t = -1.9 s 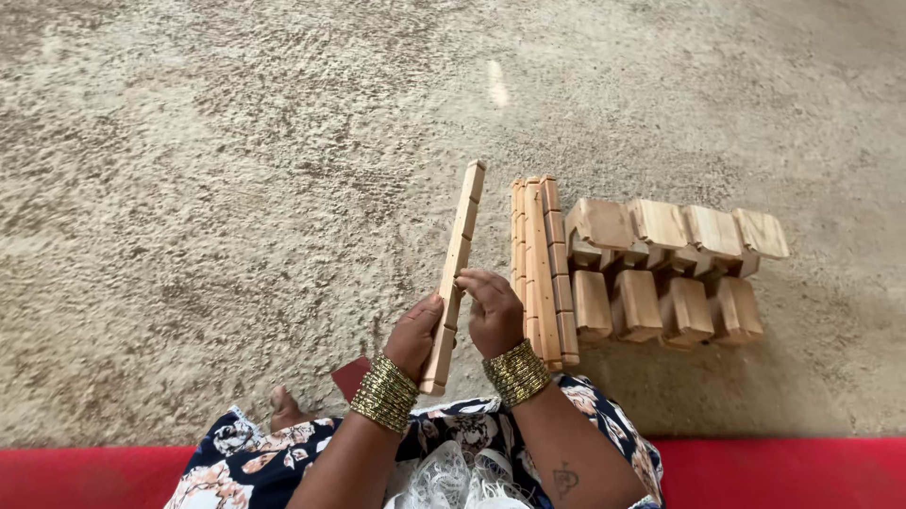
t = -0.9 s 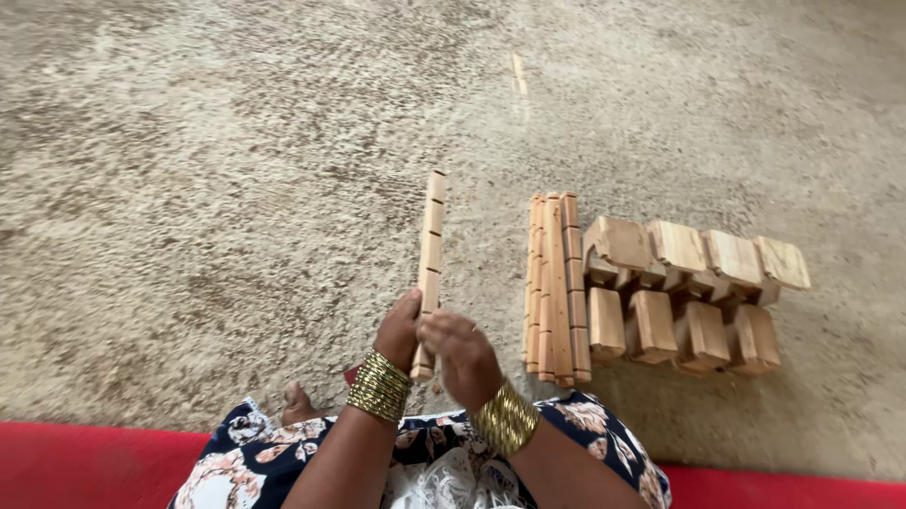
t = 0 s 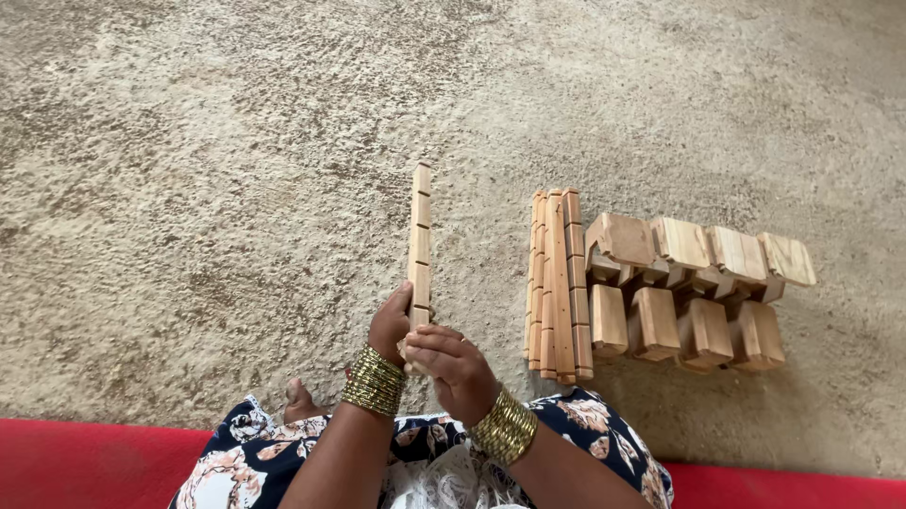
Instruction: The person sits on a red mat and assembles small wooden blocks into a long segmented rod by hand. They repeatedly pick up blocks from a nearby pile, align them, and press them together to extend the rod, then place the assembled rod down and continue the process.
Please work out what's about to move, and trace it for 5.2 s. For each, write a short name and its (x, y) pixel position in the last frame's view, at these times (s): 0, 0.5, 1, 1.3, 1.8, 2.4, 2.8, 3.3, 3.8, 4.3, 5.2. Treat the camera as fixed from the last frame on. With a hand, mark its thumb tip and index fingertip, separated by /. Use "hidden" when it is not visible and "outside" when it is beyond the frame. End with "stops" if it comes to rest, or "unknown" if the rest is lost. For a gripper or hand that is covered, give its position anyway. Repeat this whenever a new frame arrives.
long grooved wooden stick: (419, 267) (448, 278) (456, 283) (437, 280) (440, 269) (413, 258) (438, 267) (416, 268) (444, 282) (465, 289) (441, 277)
small piece of sandpaper: (405, 349) hidden hidden hidden hidden hidden hidden hidden hidden (460, 287) hidden
left hand: (404, 283)/(427, 295) (430, 295)/(450, 314) (442, 302)/(458, 314) (424, 293)/(447, 304) (426, 288)/(447, 283) (398, 282)/(412, 263) (420, 285)/(435, 267) (399, 282)/(424, 282) (425, 290)/(448, 300) (450, 309)/(464, 313) (424, 289)/(453, 297)
right hand: (427, 361)/(414, 360) (457, 302)/(446, 298) (464, 297)/(456, 297) (437, 318)/(428, 323) (445, 317)/(435, 313) (431, 342)/(418, 343) (460, 311)/(445, 300) (428, 356)/(410, 351) (444, 312)/(431, 308) (474, 291)/(461, 289) (439, 324)/(425, 326)

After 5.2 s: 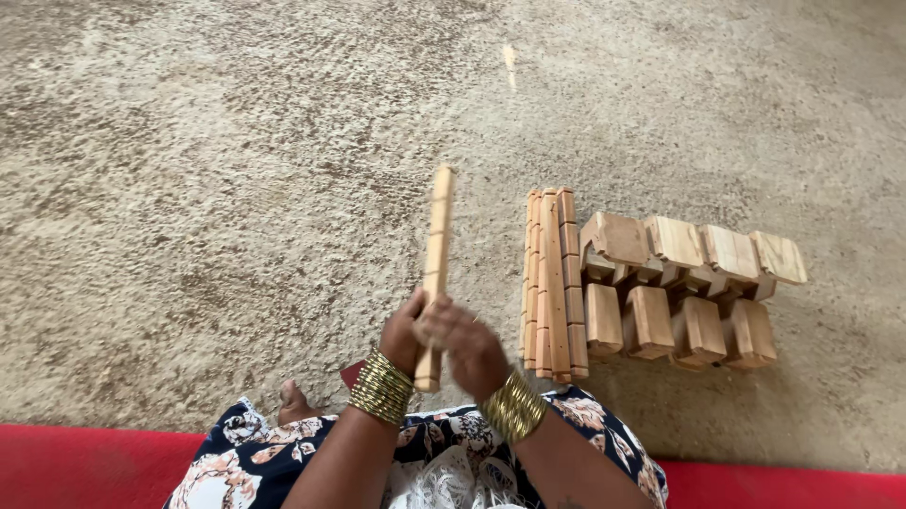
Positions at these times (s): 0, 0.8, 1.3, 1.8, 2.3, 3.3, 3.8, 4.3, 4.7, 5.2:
long grooved wooden stick: (436, 277) (431, 286) (453, 284) (417, 288) (410, 283) (436, 295) (418, 296) (425, 317) (411, 355) (405, 382)
small piece of sandpaper: hidden hidden (449, 289) (401, 349) (396, 354) (398, 357) (400, 358) (397, 379) (395, 396) (392, 417)
left hand: (419, 289)/(449, 297) (416, 292)/(442, 300) (436, 300)/(452, 289) (406, 282)/(431, 296) (396, 283)/(422, 293) (427, 296)/(444, 297) (397, 284)/(432, 290) (415, 295)/(443, 303) (398, 320)/(428, 335) (390, 346)/(417, 364)
right hand: (434, 325)/(420, 327) (430, 329)/(419, 328) (463, 299)/(450, 291) (420, 349)/(408, 349) (417, 357)/(402, 360) (446, 318)/(426, 323) (426, 362)/(407, 363) (420, 335)/(406, 330) (418, 380)/(400, 372) (409, 419)/(392, 408)

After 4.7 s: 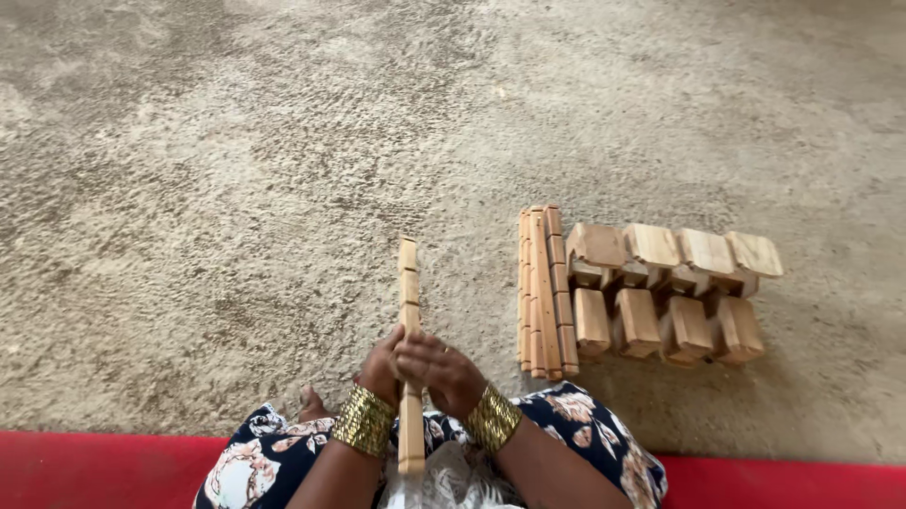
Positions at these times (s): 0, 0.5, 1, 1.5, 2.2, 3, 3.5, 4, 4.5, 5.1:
long grooved wooden stick: (411, 352) (405, 374) (425, 357) (441, 366) (441, 362) (420, 347) (449, 367) (445, 362) (420, 348) (409, 344)
small piece of sandpaper: (394, 382) (392, 400) (421, 344) (445, 298) (448, 294) (419, 330) (452, 296) (437, 305) (408, 334) (398, 346)
left hand: (398, 322)/(424, 334) (391, 343)/(415, 358) (419, 332)/(439, 337) (430, 339)/(450, 342) (431, 334)/(451, 344) (405, 323)/(422, 311) (440, 341)/(456, 345) (435, 345)/(445, 340) (406, 330)/(420, 321) (410, 334)/(424, 335)
right hand: (414, 368)/(398, 361) (407, 402)/(392, 392) (424, 340)/(412, 334) (458, 307)/(444, 296) (466, 303)/(451, 298) (436, 327)/(418, 329) (460, 292)/(450, 291) (436, 310)/(433, 310) (424, 340)/(409, 337) (415, 349)/(401, 343)

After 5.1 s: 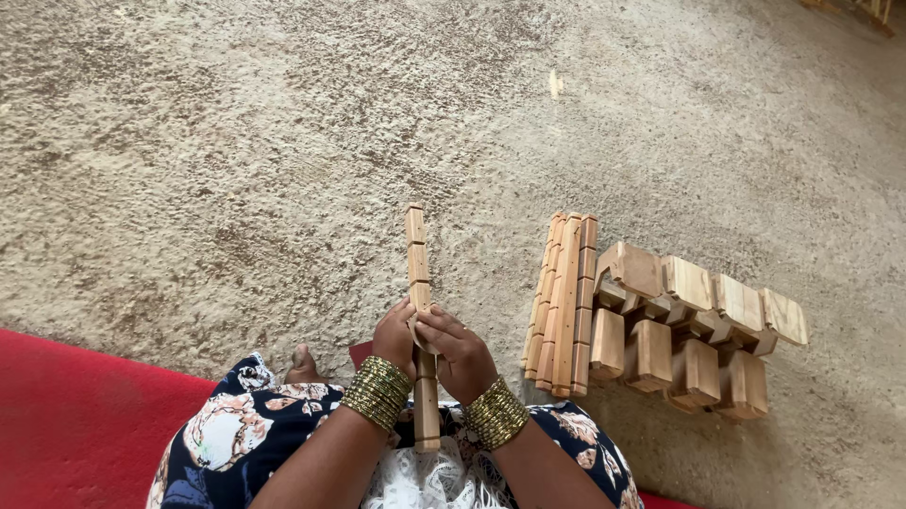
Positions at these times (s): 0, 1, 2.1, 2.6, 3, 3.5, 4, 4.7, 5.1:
long grooved wooden stick: (422, 327) (460, 359) (459, 358) (442, 343) (439, 344) (454, 358) (460, 361) (435, 332) (437, 339)
small piece of sandpaper: (418, 328) (482, 290) (475, 292) (449, 309) (442, 316) (471, 293) (483, 287) (475, 303) (472, 313)
left hand: (426, 317)/(439, 321) (454, 339)/(468, 332) (452, 335)/(463, 328) (434, 319)/(455, 318) (433, 319)/(453, 320) (457, 336)/(470, 337) (457, 341)/(469, 338) (440, 308)/(440, 294) (444, 309)/(445, 308)
right hand: (435, 336)/(421, 327) (491, 291)/(479, 283) (486, 298)/(473, 286) (459, 309)/(449, 299) (445, 319)/(441, 310) (479, 299)/(469, 287) (495, 292)/(482, 277) (485, 305)/(482, 291) (477, 315)/(477, 295)

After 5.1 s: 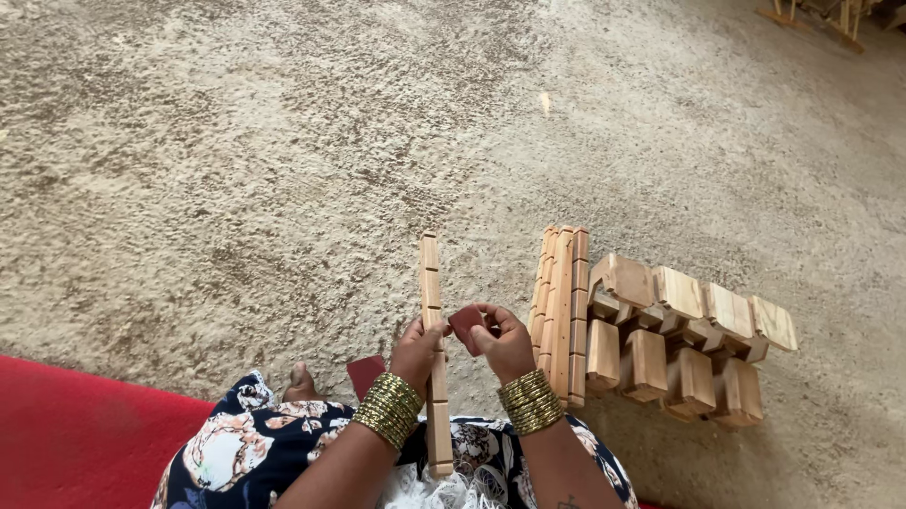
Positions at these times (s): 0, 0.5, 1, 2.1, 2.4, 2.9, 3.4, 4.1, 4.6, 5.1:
long grooved wooden stick: (435, 353) (425, 345) (433, 356) (434, 363) (437, 363) (429, 359) (428, 379) (425, 398) (438, 395) (455, 413)
small piece of sandpaper: (469, 327) (448, 323) (435, 328) (445, 311) (452, 306) (430, 331) (430, 357) (431, 374) (451, 346) (494, 316)
left hand: (441, 324)/(442, 322) (436, 325)/(432, 317) (421, 323)/(439, 319) (427, 328)/(444, 340) (441, 334)/(451, 345) (423, 323)/(440, 331) (428, 343)/(440, 354) (431, 350)/(446, 363) (442, 350)/(454, 363) (457, 377)/(471, 391)
right hand: (474, 328)/(473, 309) (458, 332)/(451, 318) (442, 342)/(433, 326) (453, 324)/(436, 322) (464, 311)/(448, 310) (438, 340)/(428, 336) (451, 369)/(432, 361) (442, 383)/(429, 373) (460, 350)/(449, 341) (499, 330)/(485, 325)

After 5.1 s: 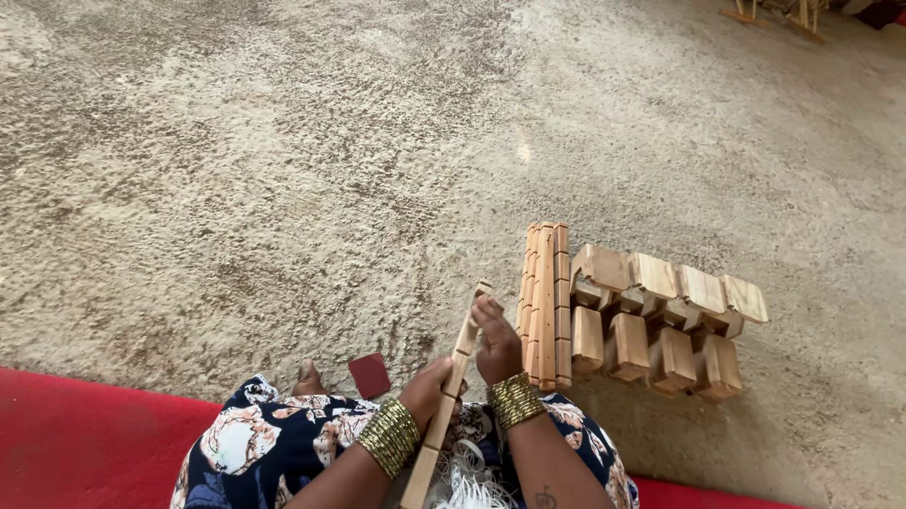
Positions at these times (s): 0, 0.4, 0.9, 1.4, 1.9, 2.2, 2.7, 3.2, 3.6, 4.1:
long grooved wooden stick: (449, 394) (431, 374) (429, 362) (448, 367) (459, 369) (432, 360) (446, 366) (448, 366) (434, 361) (434, 365)
small piece of sandpaper: (478, 304) (459, 310) (435, 318) (462, 300) (487, 284) (438, 314) (465, 299) (480, 284) (442, 308) (450, 308)
left hand: (448, 361)/(462, 374) (434, 334)/(451, 343) (444, 331)/(450, 335) (454, 349)/(460, 335) (471, 362)/(471, 339) (445, 339)/(443, 316) (458, 359)/(445, 325) (459, 362)/(448, 320) (446, 356)/(447, 344) (446, 360)/(442, 329)
right hand: (483, 316)/(471, 313) (458, 331)/(442, 326) (449, 329)/(437, 323) (476, 302)/(463, 298) (495, 298)/(481, 290) (443, 323)/(435, 324) (474, 304)/(461, 308) (497, 297)/(479, 283) (443, 321)/(438, 318) (455, 313)/(442, 312)

